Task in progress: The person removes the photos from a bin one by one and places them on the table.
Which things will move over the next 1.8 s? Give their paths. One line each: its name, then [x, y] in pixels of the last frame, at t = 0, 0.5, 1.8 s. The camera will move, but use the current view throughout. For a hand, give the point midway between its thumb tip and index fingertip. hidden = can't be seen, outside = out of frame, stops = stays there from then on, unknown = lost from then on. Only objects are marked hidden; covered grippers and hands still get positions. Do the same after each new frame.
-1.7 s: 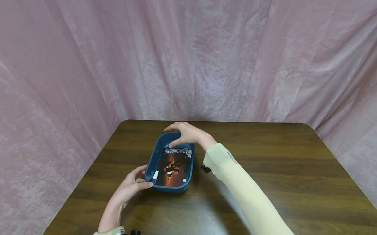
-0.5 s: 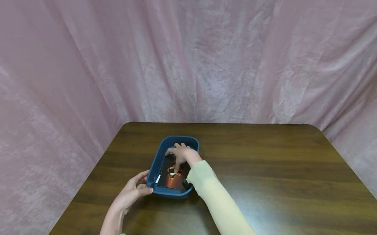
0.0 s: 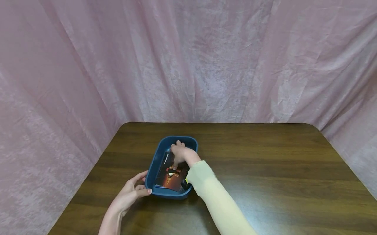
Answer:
dark orange photo of a figure: [173, 172] [173, 171] [179, 141]
right hand: [169, 159] [169, 158] [188, 128]

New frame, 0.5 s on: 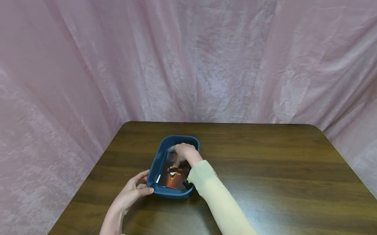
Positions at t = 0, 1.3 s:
dark orange photo of a figure: [174, 171] [180, 141]
right hand: [170, 157] [190, 128]

